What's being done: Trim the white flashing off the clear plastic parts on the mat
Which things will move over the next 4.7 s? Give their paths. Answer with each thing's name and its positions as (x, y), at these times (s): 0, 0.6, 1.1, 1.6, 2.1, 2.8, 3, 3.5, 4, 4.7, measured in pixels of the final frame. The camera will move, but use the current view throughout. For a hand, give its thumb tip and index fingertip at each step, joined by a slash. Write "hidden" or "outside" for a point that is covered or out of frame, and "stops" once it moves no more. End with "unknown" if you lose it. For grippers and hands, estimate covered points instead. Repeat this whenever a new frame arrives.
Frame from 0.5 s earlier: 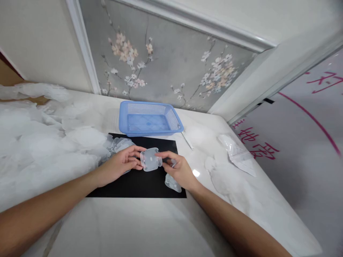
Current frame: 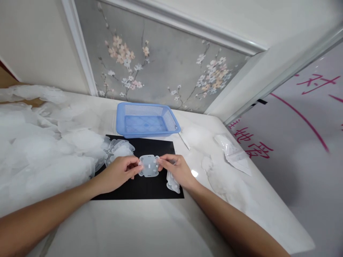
stack of clear plastic lids: (173, 182) (184, 158) (181, 167) (168, 185) (172, 183) (176, 178) stops
clear plastic lid with tabs: hidden hidden (124, 161) (144, 166) (147, 162) (152, 158) (150, 157) (148, 160) stops
clear plastic lid with tabs: hidden hidden hidden hidden (123, 161) (122, 177) stops
left hand: (145, 167)/(140, 175) (139, 162)/(143, 161) (129, 160)/(132, 159) (139, 174)/(143, 163) (127, 162)/(127, 168) (136, 165)/(141, 156) (141, 160)/(143, 157) (140, 158)/(135, 165) stops
right hand: (157, 158)/(156, 164) (185, 136)/(187, 141) (174, 146)/(175, 145) (153, 165)/(148, 163) (160, 165)/(154, 161) (161, 157)/(165, 158) (160, 160)/(162, 159) (160, 159)/(160, 159) (158, 162)/(158, 159) (157, 164)/(157, 160)

